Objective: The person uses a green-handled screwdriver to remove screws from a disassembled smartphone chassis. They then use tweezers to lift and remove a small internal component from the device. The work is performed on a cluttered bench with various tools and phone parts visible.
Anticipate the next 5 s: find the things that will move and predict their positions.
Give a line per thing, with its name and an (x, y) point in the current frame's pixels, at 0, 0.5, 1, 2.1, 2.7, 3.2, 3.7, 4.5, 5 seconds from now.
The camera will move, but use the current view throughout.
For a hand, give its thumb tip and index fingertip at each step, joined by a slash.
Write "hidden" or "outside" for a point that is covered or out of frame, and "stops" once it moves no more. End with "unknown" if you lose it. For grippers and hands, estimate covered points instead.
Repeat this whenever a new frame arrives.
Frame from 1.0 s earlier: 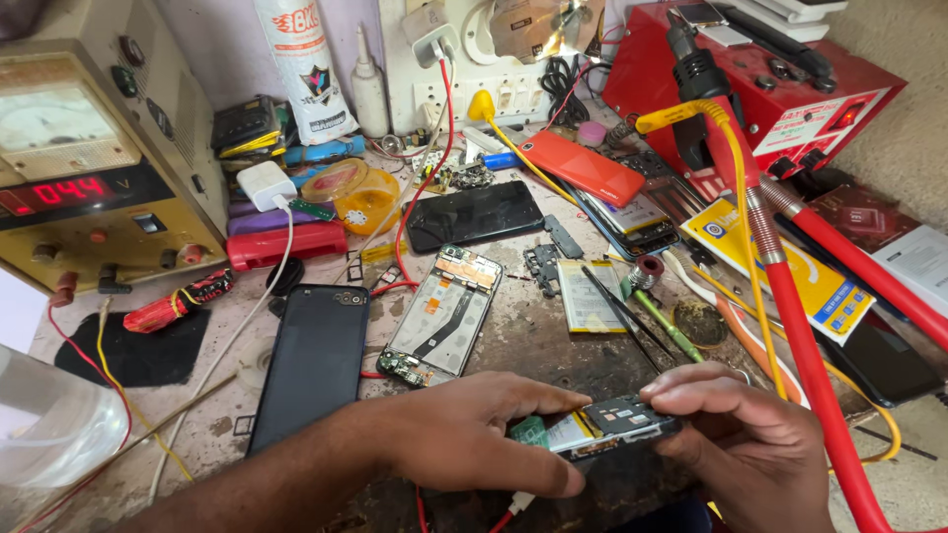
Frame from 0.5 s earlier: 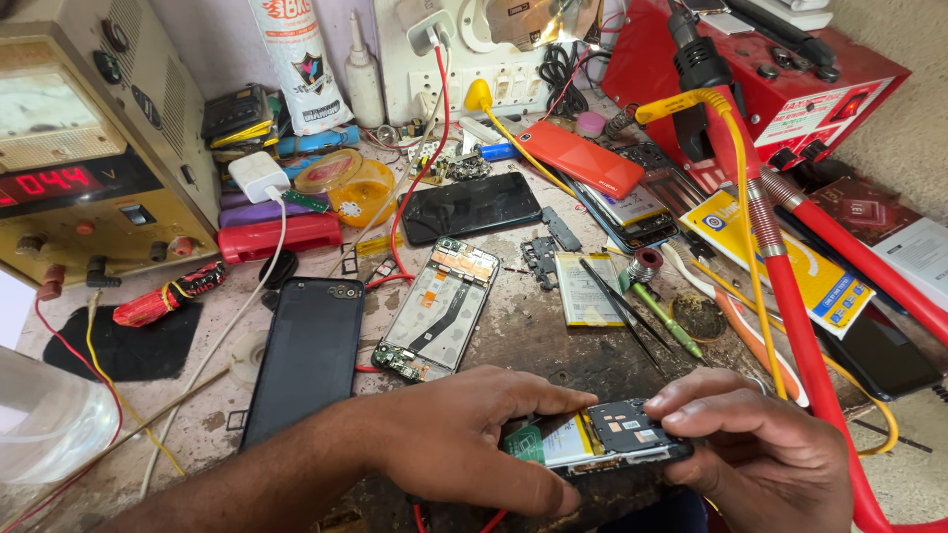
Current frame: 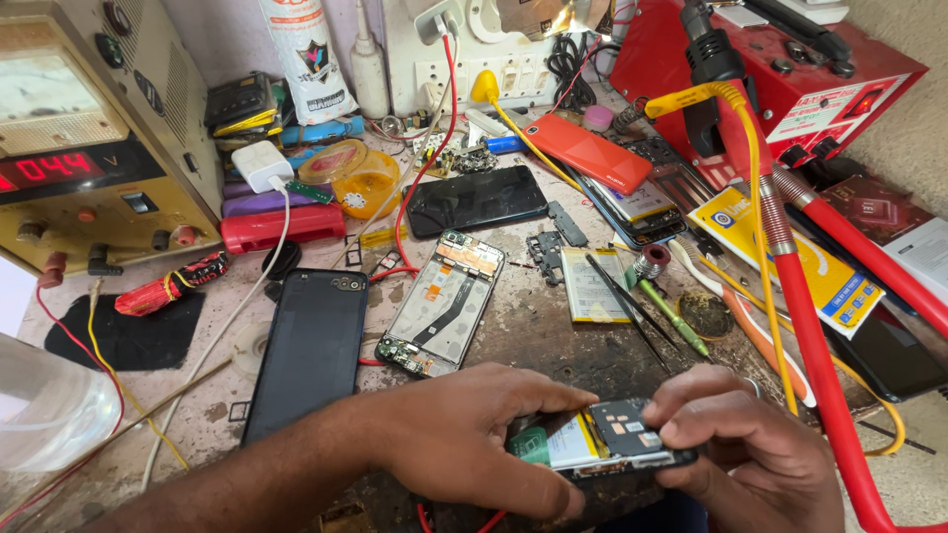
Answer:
opened smartphone with battery: (604, 441) (558, 386) (577, 394) (564, 389) (579, 380) (579, 385) stops
green-handled screwdriver: (674, 318) (674, 318) (658, 298) (700, 319) (685, 335) (682, 340) (663, 337) stops
left hand: (565, 511)/(579, 405) (570, 456)/(516, 328) (569, 462)/(549, 339) (574, 449)/(547, 347) (593, 467)/(594, 377) (597, 424)/(604, 382) (593, 425)/(604, 382) (594, 425)/(600, 373) (592, 425)/(603, 373)
right hand: (669, 471)/(673, 428) (660, 362)/(656, 348) (668, 313)/(669, 296) (701, 319)/(744, 252) (656, 371)/(723, 294) (648, 369)/(726, 306) (623, 369)/(694, 305) (646, 372)/(688, 298) (640, 390)/(689, 305)

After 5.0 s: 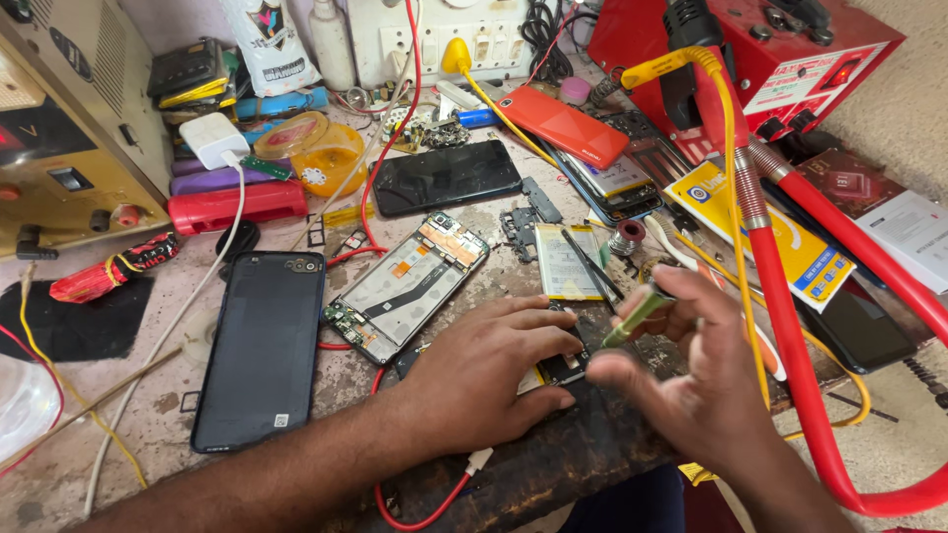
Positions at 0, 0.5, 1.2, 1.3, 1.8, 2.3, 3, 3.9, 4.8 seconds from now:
opened smartphone with battery: (533, 370) (539, 373) (534, 363) (534, 363) (534, 363) (534, 363) (545, 380) (540, 384) (569, 375)
green-handled screwdriver: (633, 317) (639, 317) (699, 309) (705, 311) (710, 310) (691, 346) (627, 361) stops
black metal tweezers: (591, 266) (591, 266) (591, 266) (591, 266) (591, 266) (591, 266) (604, 265) (680, 446) (696, 451)
left hand: (563, 405)/(575, 353) (564, 407)/(582, 353) (576, 366)/(568, 360) (572, 357)/(576, 358) (590, 388)/(588, 374) (602, 387)/(600, 371) (584, 413)/(564, 340) (574, 411)/(560, 335) (578, 393)/(557, 315)
right hand: (612, 369)/(662, 280) (613, 361)/(676, 274) (664, 329)/(766, 268) (670, 328)/(774, 270) (674, 328)/(769, 268) (651, 340)/(713, 317) (599, 303)/(624, 278) (644, 424)/(664, 405) (638, 420)/(644, 393)

